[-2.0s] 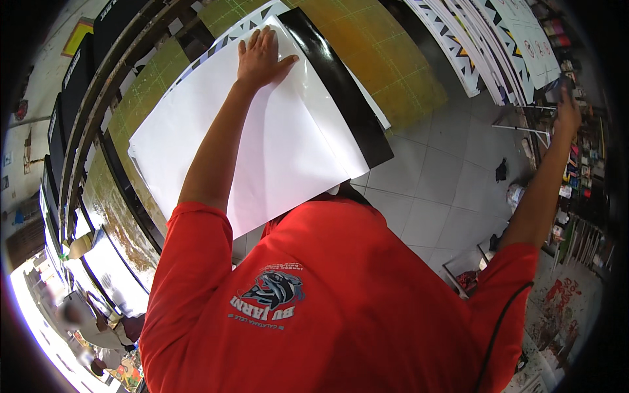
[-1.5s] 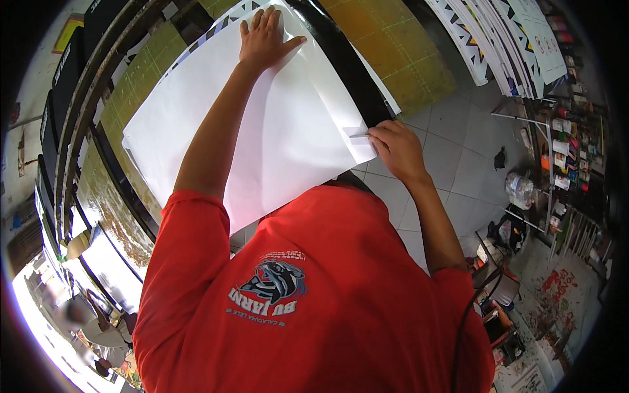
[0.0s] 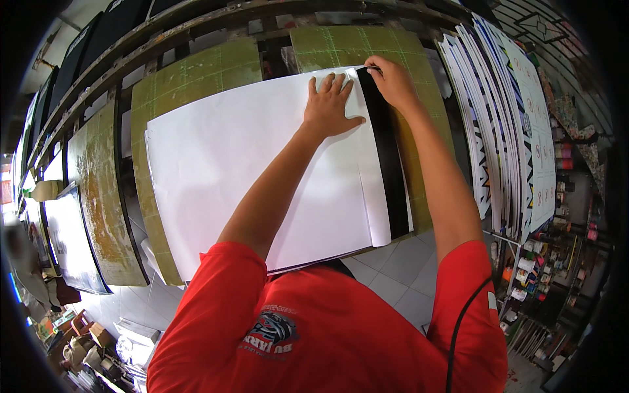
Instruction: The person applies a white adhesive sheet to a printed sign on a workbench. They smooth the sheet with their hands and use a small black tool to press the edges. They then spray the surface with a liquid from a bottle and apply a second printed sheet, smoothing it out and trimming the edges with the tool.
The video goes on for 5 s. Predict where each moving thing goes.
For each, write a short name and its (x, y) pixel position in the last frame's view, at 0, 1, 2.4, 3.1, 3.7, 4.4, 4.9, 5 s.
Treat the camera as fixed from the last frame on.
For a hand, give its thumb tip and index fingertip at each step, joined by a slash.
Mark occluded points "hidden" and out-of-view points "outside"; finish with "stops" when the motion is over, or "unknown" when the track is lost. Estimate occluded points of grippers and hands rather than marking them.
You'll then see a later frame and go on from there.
small black squeegee tool: (368, 67) (368, 93) (404, 270) (543, 201) (373, 66) (538, 146) (536, 189) (536, 192)
left hand: (360, 120)/(348, 81) (344, 103)/(348, 80) (345, 105)/(344, 74) (345, 251)/(360, 213) (359, 249)/(359, 216) (358, 252)/(359, 219) (349, 238)/(353, 223) (349, 236)/(354, 222)
right hand: (370, 70)/(369, 64) (370, 94)/(362, 89) (410, 268)/(404, 262) (538, 202)/(552, 195) (367, 75)/(374, 75) (528, 141)/(534, 135) (536, 192)/(540, 187) (541, 197)/(548, 193)

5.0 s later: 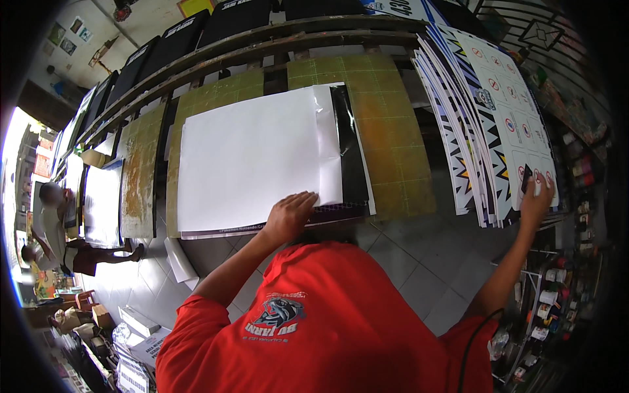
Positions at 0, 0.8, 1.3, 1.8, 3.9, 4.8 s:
large printed sheet with white backing: (267, 157) (138, 161) (122, 346) (99, 300) (102, 211) (102, 211)
spray bottle with green nozzle: (93, 157) (93, 157) (93, 157) (93, 157) (100, 152) (114, 224)
left hand: (310, 209)/(314, 197) (44, 300)/(53, 290) (83, 380)/(83, 377) (55, 326)/(57, 326) (100, 145)/(91, 147) (109, 223)/(103, 211)
right hand: (534, 182)/(541, 176) (259, 141)/(269, 86) (146, 303)/(139, 305) (102, 248)/(107, 240) (190, 269)/(195, 264) (134, 296)/(134, 276)

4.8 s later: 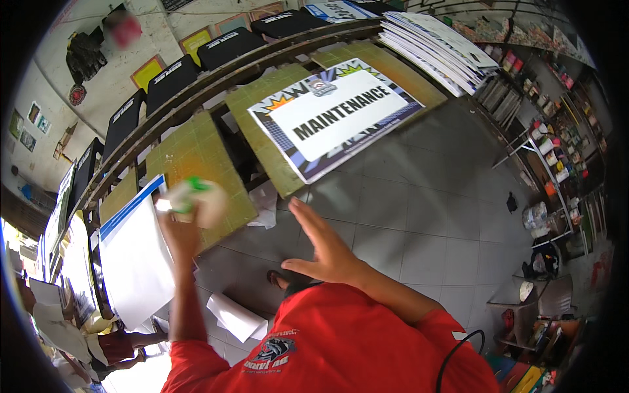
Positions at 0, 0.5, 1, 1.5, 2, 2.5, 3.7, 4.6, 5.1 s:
spray bottle with green nozzle: (201, 202) (417, 216) (441, 169) (453, 141) (449, 131) (447, 132) (447, 137) (438, 129) (430, 121)
left hand: (193, 203)/(179, 191) (415, 219)/(413, 206) (440, 192)/(433, 168) (419, 145)/(406, 130) (402, 138)/(392, 123) (421, 140)/(415, 129) (419, 143)/(412, 137) (412, 146)/(407, 142) (402, 149)/(397, 147)
right hand: (288, 263)/(297, 205) (411, 199)/(428, 178) (445, 135)/(446, 128) (429, 117)/(433, 125) (424, 110)/(428, 117) (425, 114)/(429, 121) (426, 116)/(430, 123) (418, 105)/(420, 112) (411, 93)/(412, 101)

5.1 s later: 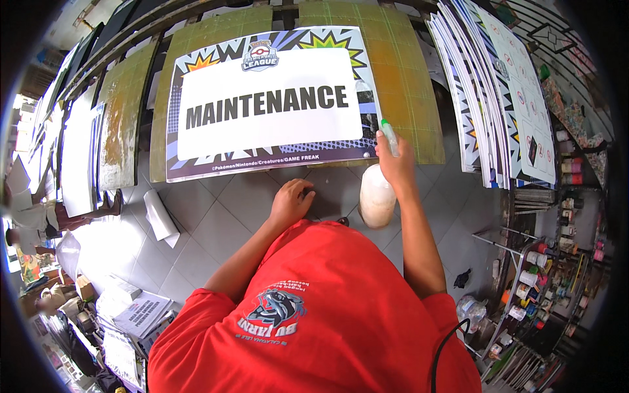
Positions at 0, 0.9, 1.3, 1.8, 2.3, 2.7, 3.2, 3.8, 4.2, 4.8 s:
spray bottle with green nozzle: (378, 189) (385, 150) (394, 119) (395, 111) (386, 122) (374, 163) (371, 210) (384, 208) (373, 203) (363, 208)
left hand: (312, 193)/(310, 185) (294, 191)/(292, 186) (293, 196)/(290, 190) (284, 200)/(282, 194) (272, 201)/(270, 196) (259, 218)/(257, 214) (265, 266)/(263, 264) (260, 293)/(259, 291) (251, 318)/(251, 318) (244, 326)/(244, 325)
right hand: (379, 133)/(379, 143) (373, 83)/(375, 98) (376, 53)/(380, 69) (371, 48)/(377, 63) (364, 55)/(369, 70) (362, 94)/(365, 106) (366, 150)/(370, 159) (388, 161)/(386, 157) (383, 162)/(385, 154) (375, 168)/(380, 161)

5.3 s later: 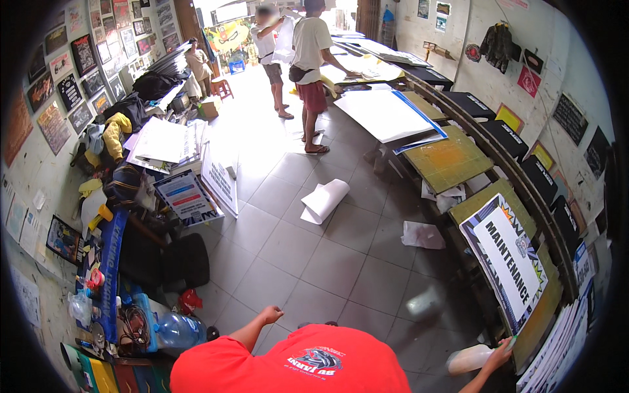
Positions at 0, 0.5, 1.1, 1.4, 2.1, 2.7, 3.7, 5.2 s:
spray bottle with green nozzle: (474, 359) (480, 356) (478, 360) (470, 361) (469, 359) (471, 361) (469, 361) (483, 346)
left hand: (285, 313)/(280, 312) (299, 325)/(294, 324) (296, 325)/(291, 324) (294, 315)/(290, 314) (294, 309)/(289, 309) (294, 315)/(289, 314) (312, 316)/(309, 316) (330, 320)/(327, 319)
right hand: (510, 337)/(508, 340) (515, 336)/(512, 335) (514, 337)/(511, 337) (507, 338)/(505, 338) (505, 339)/(505, 338) (506, 342)/(504, 341) (504, 331)/(495, 338) (513, 318)/(504, 325)

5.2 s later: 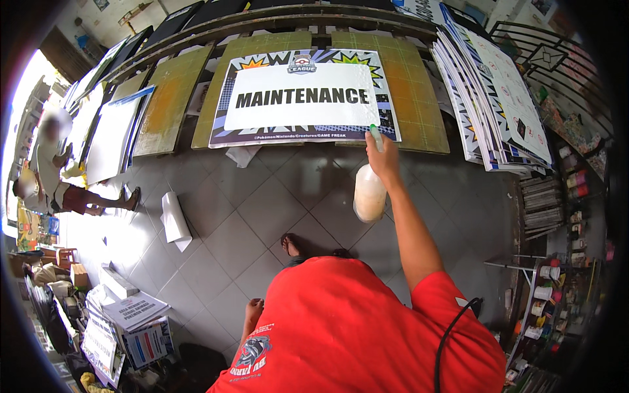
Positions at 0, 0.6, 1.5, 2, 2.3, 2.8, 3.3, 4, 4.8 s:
spray bottle with green nozzle: (371, 188) (359, 167) (357, 141) (370, 146) (376, 199) (379, 204) (261, 111) (162, 81) (161, 82)
left hand: (261, 298)/(261, 298) (227, 266)/(228, 267) (245, 272)/(245, 273) (250, 269)/(251, 270) (249, 277)/(250, 278) (244, 255)/(246, 257) (248, 270)/(249, 272) (134, 198)/(122, 188) (74, 157)/(73, 155)
right hand: (368, 134)/(370, 146) (360, 112)/(364, 124) (359, 86)/(362, 102) (369, 96)/(372, 107) (368, 158)/(372, 166) (373, 163)/(376, 169) (274, 74)/(271, 74) (166, 55)/(172, 50) (177, 86)/(182, 71)

